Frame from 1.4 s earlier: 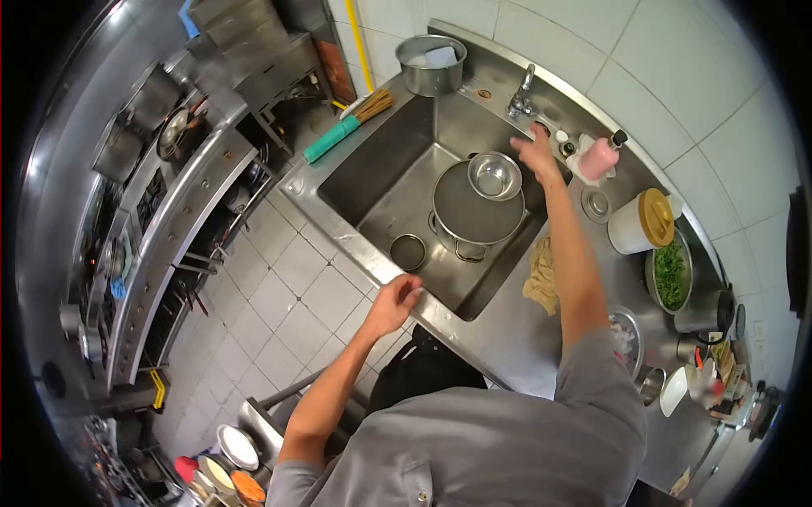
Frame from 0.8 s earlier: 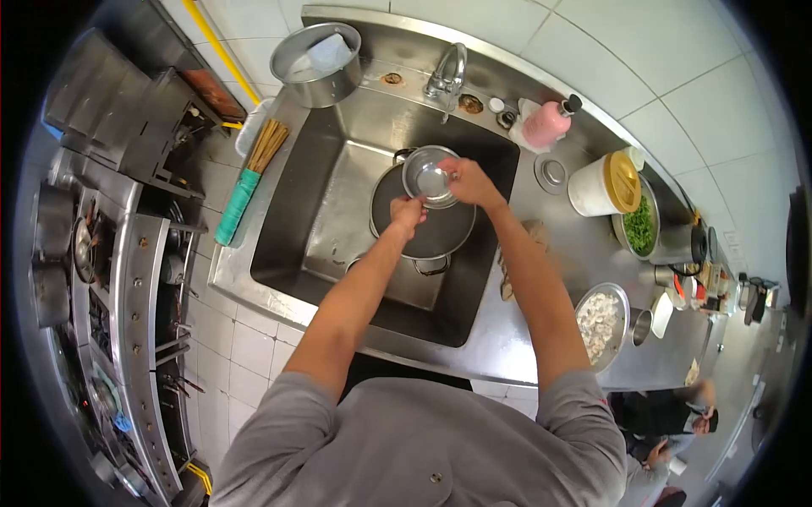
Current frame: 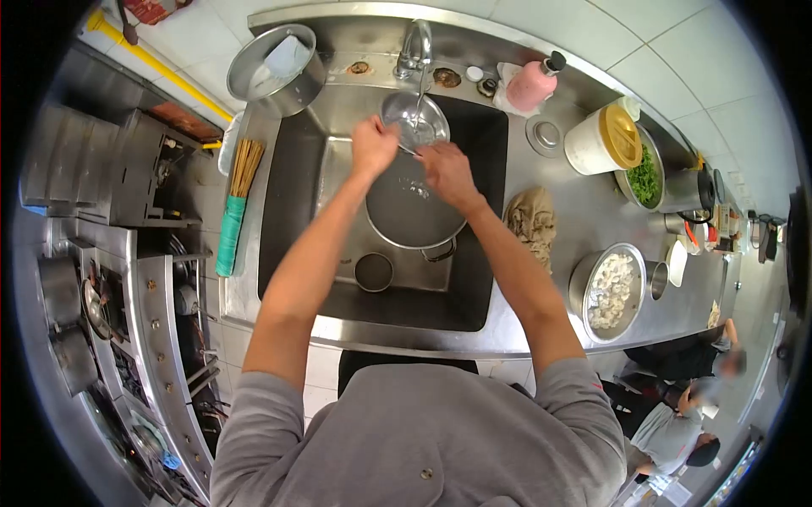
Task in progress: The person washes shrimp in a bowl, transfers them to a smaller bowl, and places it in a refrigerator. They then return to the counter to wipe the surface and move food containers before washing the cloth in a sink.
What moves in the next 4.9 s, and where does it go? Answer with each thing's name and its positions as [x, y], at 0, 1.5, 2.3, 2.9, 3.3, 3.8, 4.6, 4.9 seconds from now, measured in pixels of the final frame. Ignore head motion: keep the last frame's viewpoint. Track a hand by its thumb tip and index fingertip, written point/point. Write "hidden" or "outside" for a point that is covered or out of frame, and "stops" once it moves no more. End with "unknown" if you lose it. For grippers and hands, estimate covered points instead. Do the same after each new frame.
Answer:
small steel bowl: [414, 123] [363, 141] [366, 208] [514, 307] [554, 333] [558, 346] stops
steel colander: [614, 293] [614, 293] [614, 293] [614, 257] [615, 246] [605, 255] [650, 250] [635, 245]
large steel mixing bowl: [594, 290] [594, 290] [594, 290] [608, 260] hidden hidden [603, 283] [603, 283]
peeled shrimp: [610, 292] [610, 292] [610, 292] [612, 258] [613, 247] [602, 255] [644, 251] [629, 250]
left hand: [395, 131]/[390, 138] [332, 152]/[333, 147] [332, 219]/[337, 215] [479, 300]/[477, 304] [529, 320]/[515, 322] [544, 307]/[541, 301] [560, 282]/[553, 278] [550, 297]/[547, 290]
right hand: [423, 162]/[419, 154] [417, 86]/[417, 95] [550, 315]/[555, 314] [641, 291]/[649, 291] [649, 274]/[658, 272] [645, 276]/[655, 272] [651, 300]/[665, 290] [647, 298]/[661, 286]

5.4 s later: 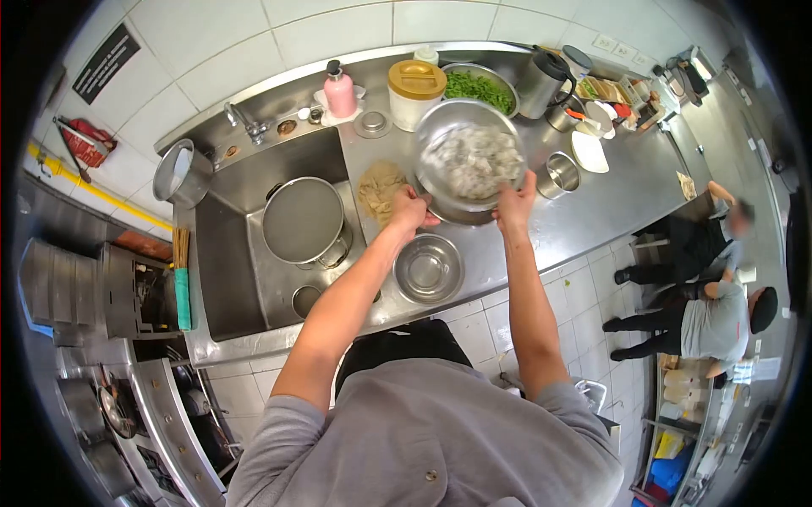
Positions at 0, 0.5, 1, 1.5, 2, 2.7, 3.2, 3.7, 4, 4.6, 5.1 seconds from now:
steel colander: [471, 155] [438, 141] [435, 128] [437, 131] [443, 133] [448, 132] [436, 138] [441, 139] [439, 131] [440, 128] [433, 123]
peeled shrimp: [473, 161] [442, 152] [411, 123] [416, 140] [421, 152] [426, 133] [417, 149] [417, 146] [414, 140] [434, 145] [425, 143]
left hand: [430, 191]/[422, 196] [404, 159]/[402, 157] [414, 162]/[394, 138] [414, 160]/[399, 139] [418, 163]/[409, 146] [421, 163]/[405, 142] [411, 170]/[391, 147] [415, 168]/[402, 150] [413, 158]/[402, 139] [414, 158]/[402, 136] [406, 154]/[397, 135]
right hand: [505, 183]/[518, 168] [483, 159]/[489, 137] [404, 143]/[424, 111] [430, 158]/[435, 128] [426, 154]/[422, 135] [426, 138]/[436, 113] [429, 168]/[434, 135] [420, 158]/[427, 126] [417, 160]/[420, 130] [435, 112]/[438, 107] [442, 142]/[444, 130]

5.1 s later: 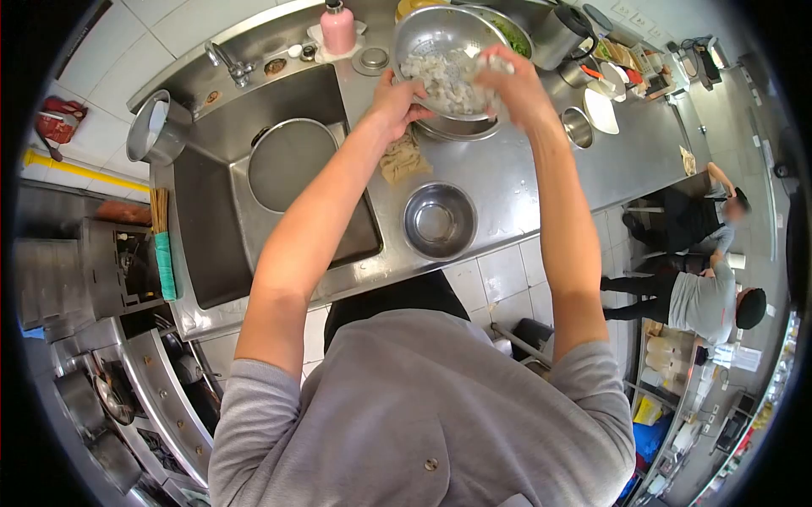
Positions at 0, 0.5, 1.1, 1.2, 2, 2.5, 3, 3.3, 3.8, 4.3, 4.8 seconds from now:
steel colander: [453, 61] [452, 66] [459, 76] [459, 72] [470, 76] [471, 72] [467, 80] [479, 76] [483, 69] [478, 39] [489, 57]
peeled shrimp: [448, 80] [438, 86] [433, 80] [433, 73] [449, 90] [464, 91] [449, 94] [468, 88] [469, 76] [456, 59] [467, 57]
left hand: [423, 91]/[410, 71] [421, 92]/[408, 71] [422, 78]/[421, 81] [419, 75]/[420, 77] [429, 70]/[428, 74] [426, 68]/[426, 69] [424, 79]/[419, 81] [433, 72]/[437, 78] [436, 57]/[434, 65] [426, 37]/[433, 41] [447, 41]/[436, 55]
right hand: [471, 80]/[474, 68] [445, 212]/[441, 205] [435, 92]/[452, 77] [436, 75]/[456, 56] [450, 100]/[449, 83] [469, 67]/[466, 63] [444, 85]/[467, 67] [433, 81]/[440, 78] [433, 69]/[440, 68] [439, 33]/[442, 34] [446, 24]/[444, 30]

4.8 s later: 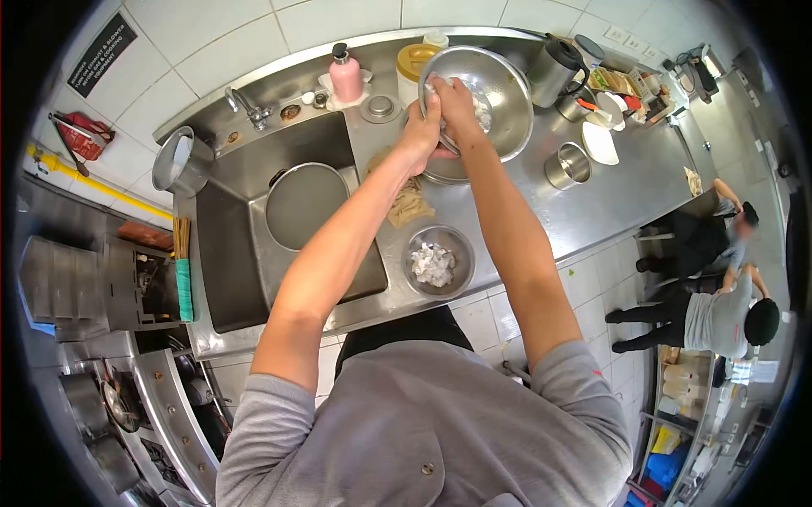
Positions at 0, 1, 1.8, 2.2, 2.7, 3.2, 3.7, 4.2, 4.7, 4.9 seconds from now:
steel colander: [476, 104] [442, 104] [452, 111] [440, 106] [446, 112] [437, 117] [453, 134] stops
peeled shrimp: [459, 104] [429, 263] [432, 261] [432, 261] [432, 261] [432, 261] [432, 261] [434, 259] [422, 262] [428, 269]
left hand: [434, 92]/[429, 104] [400, 103]/[401, 110] [404, 107]/[406, 110] [394, 103]/[395, 106] [405, 102]/[403, 108] [395, 114]/[406, 126] [418, 125]/[405, 136] [404, 244]/[403, 253] [405, 266]/[394, 274] [410, 271]/[398, 276]
right hand: [435, 75]/[436, 80] [441, 251]/[440, 239] [439, 114]/[446, 112] [422, 134]/[424, 124] [420, 140]/[417, 146] [460, 140]/[461, 158] [481, 215]/[481, 210] [475, 231]/[472, 225] [434, 274]/[430, 263] [440, 294]/[437, 285]

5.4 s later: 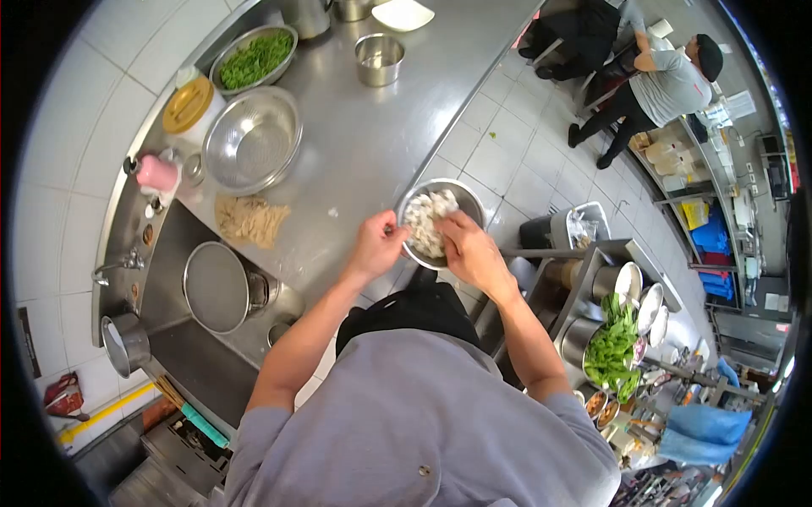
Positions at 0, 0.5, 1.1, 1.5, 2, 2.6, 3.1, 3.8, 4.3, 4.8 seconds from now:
small steel bowl: [440, 223] [558, 156] [643, 147] [657, 199] [656, 244] [660, 270] [712, 310] [715, 340] [725, 347] [722, 361]
peeled shrimp: [430, 222] [552, 155] [640, 145] [655, 198] [654, 243] [658, 269] [711, 310] [714, 339] [725, 346] [721, 360]
left hand: [407, 228]/[395, 237] [528, 149]/[520, 151] [641, 124]/[636, 124] [651, 128]/[650, 127] [690, 172]/[688, 171] [700, 217]/[699, 215] [699, 231]/[697, 230] [719, 287]/[718, 285] [715, 293]/[714, 292] [728, 328]/[727, 327]
right hand: [454, 239]/[442, 226] [590, 162]/[591, 154] [642, 165]/[642, 167] [652, 204]/[652, 207] [649, 244]/[649, 249] [655, 267]/[652, 270] [709, 310]/[708, 313] [713, 340]/[711, 344] [724, 348]/[723, 350] [721, 362]/[719, 364]

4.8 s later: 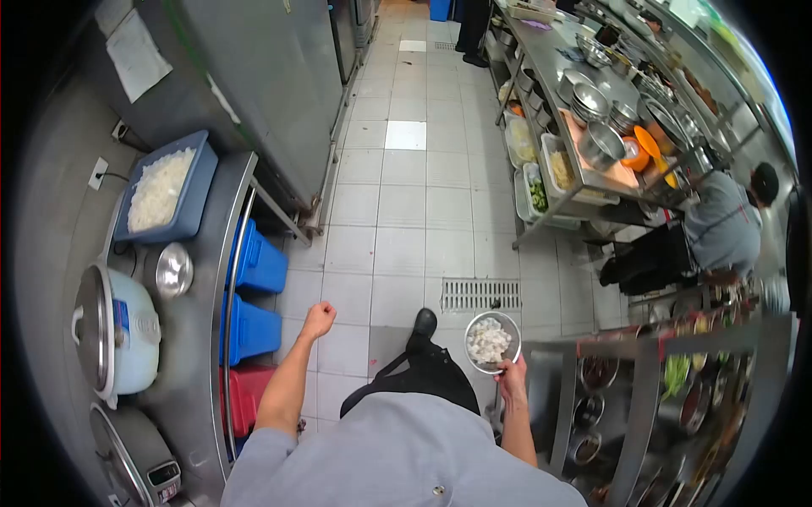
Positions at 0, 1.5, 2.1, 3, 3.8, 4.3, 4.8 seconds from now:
small steel bowl: [492, 342] [396, 39] [343, 86] [309, 115] [270, 145] [250, 151] hidden
peeled shrimp: [487, 341] [394, 40] [342, 87] [310, 117] [270, 146] [249, 152] hidden
gray refrigerator door: [273, 101] [269, 40] [265, 82] [310, 159] [315, 143] [314, 139] [314, 136]
left hand: [334, 314]/[330, 316] outside [307, 21]/[299, 18] [376, 90]/[370, 105] [341, 82]/[348, 97] [335, 82]/[337, 97] [329, 86]/[327, 100]
right hand: [499, 364]/[505, 345] [408, 36]/[402, 36] [351, 74]/[345, 80] [315, 102]/[311, 106] [276, 135]/[274, 136] [254, 143]/[253, 146] [241, 153]/[241, 157]

